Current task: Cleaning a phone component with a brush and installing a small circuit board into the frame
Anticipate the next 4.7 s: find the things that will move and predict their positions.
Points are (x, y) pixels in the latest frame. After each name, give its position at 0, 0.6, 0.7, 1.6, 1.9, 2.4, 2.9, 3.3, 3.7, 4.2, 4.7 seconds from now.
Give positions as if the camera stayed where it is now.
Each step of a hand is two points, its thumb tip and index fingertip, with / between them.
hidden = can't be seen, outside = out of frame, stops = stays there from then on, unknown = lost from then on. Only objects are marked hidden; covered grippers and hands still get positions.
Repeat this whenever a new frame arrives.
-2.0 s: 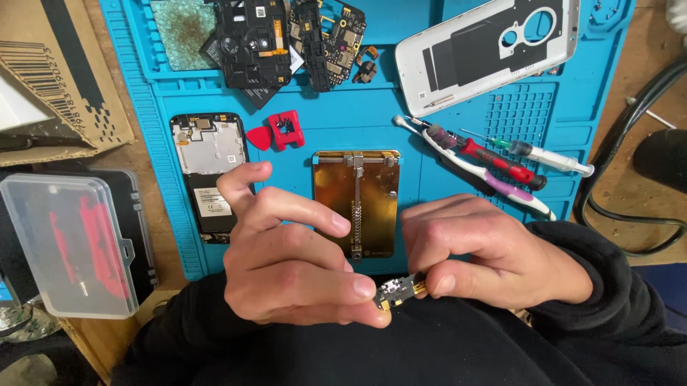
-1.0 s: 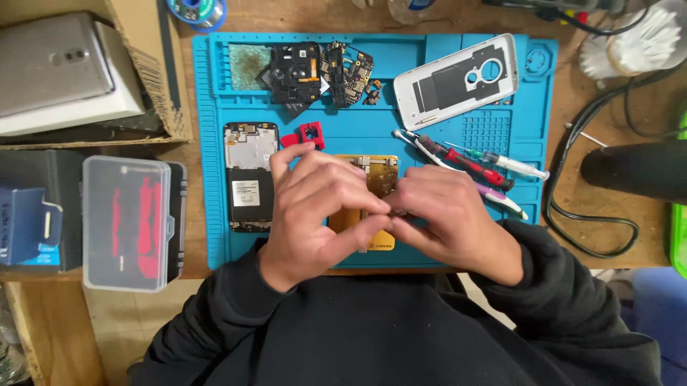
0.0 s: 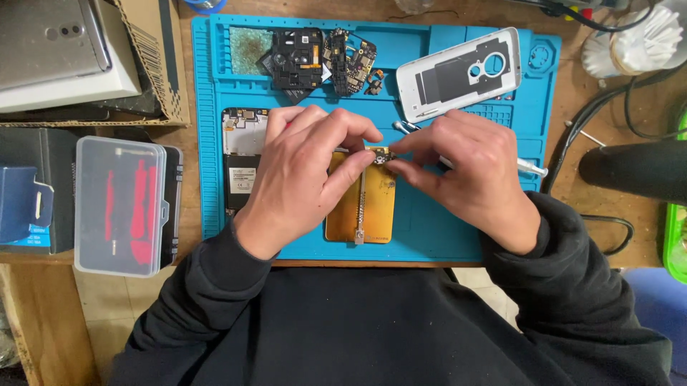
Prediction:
left hand: (372, 151)/(370, 143) (383, 156)/(370, 141) (388, 170)/(362, 137) (391, 244)/(364, 171) (387, 238)/(359, 193) (384, 240)/(349, 197) (366, 205)/(343, 214) (360, 182)/(349, 196) (360, 178)/(351, 193) (365, 178)/(353, 195) (359, 179)/(358, 188)
right hand: (385, 161)/(398, 149) (389, 162)/(403, 152) (400, 150)/(413, 143) (387, 162)/(407, 154) (384, 164)/(400, 158) (386, 162)/(406, 157) (397, 153)/(413, 147) (400, 152)/(413, 146) (400, 152)/(414, 146) (391, 157)/(409, 151) (394, 160)/(407, 152)

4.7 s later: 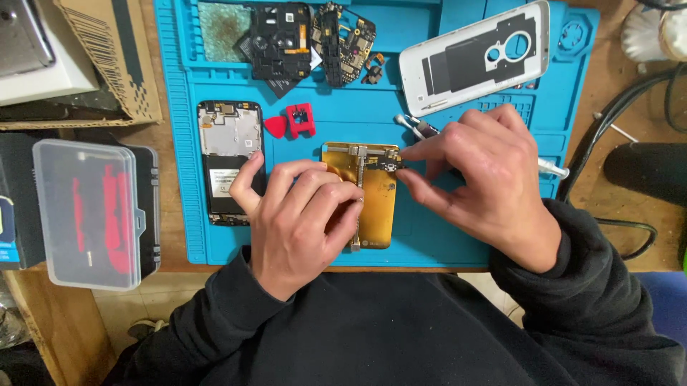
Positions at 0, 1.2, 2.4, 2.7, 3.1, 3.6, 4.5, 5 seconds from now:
small black circuit board: (385, 160) (399, 143) (371, 169) (375, 160) (372, 167) (370, 165) (371, 166) (366, 166)
left hand: (356, 189)/(354, 199) (389, 216)/(358, 165) (395, 266)/(353, 168) (391, 257)/(354, 168) (390, 245)/(355, 173) stops
right hand: (396, 166)/(411, 157) (415, 147)/(430, 144) (383, 176)/(396, 163) (386, 168)/(408, 161) (381, 170)/(406, 169) (379, 167)/(398, 163) (381, 169)/(407, 169) (370, 170)/(399, 170)

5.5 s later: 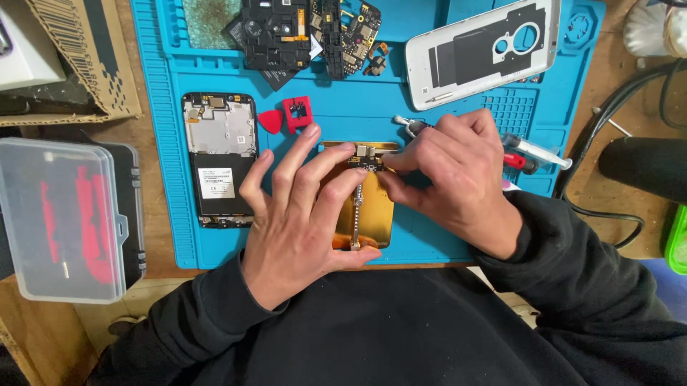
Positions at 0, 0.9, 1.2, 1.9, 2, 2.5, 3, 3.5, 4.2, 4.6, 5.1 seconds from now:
gold circuit board holder with spring clamp: (356, 196) (357, 198) (357, 198) (360, 194) (360, 195) (361, 194) (360, 194) (361, 197) (359, 202) (363, 208) (362, 210)
left hand: (382, 252)/(357, 173) (391, 255)/(358, 171) (388, 255)/(358, 171) (400, 245)/(362, 167) (401, 242)/(361, 164) (399, 244)/(359, 163) (397, 230)/(356, 160) (387, 217)/(352, 153) (393, 263)/(379, 176) (395, 273)/(362, 165) (373, 270)/(378, 164)
right hand: (372, 166)/(398, 164) (372, 168)/(396, 163) (369, 165)/(400, 162) (373, 158)/(405, 161) (373, 157)/(407, 162) (371, 158)/(405, 161) (372, 161)/(400, 158) (369, 162)/(401, 158) (375, 164)/(394, 157) (383, 187)/(399, 154) (478, 227)/(491, 214)

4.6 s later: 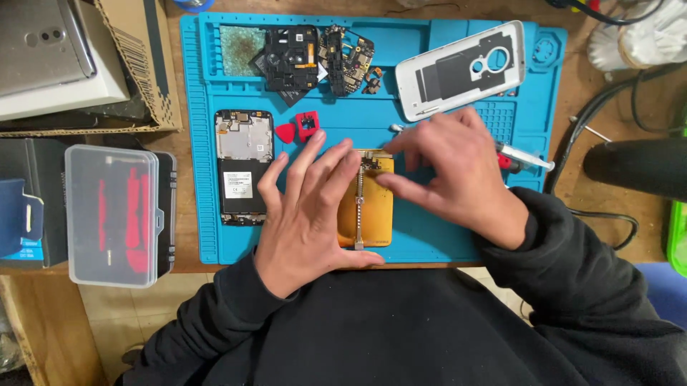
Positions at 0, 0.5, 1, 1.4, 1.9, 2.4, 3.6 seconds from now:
small black circuit board: (367, 163) (367, 163) (378, 182) (377, 180) (378, 178) (378, 180) (371, 184)
gold circuit board holder with spring clamp: (360, 199) (359, 202) (370, 220) (371, 219) (376, 219) (374, 220) (370, 225)
left hand: (392, 265)/(355, 156) (373, 265)/(369, 155) (381, 279)/(381, 177) (387, 276)/(374, 179) (399, 273)/(373, 169) (401, 276)/(375, 173) (390, 279)/(388, 183)
right hand: (376, 180)/(390, 152) (459, 211)/(470, 199) (413, 234)/(417, 232) (395, 226)/(410, 225) (392, 236)/(396, 219) (391, 244)/(395, 226) (383, 231)/(392, 225)

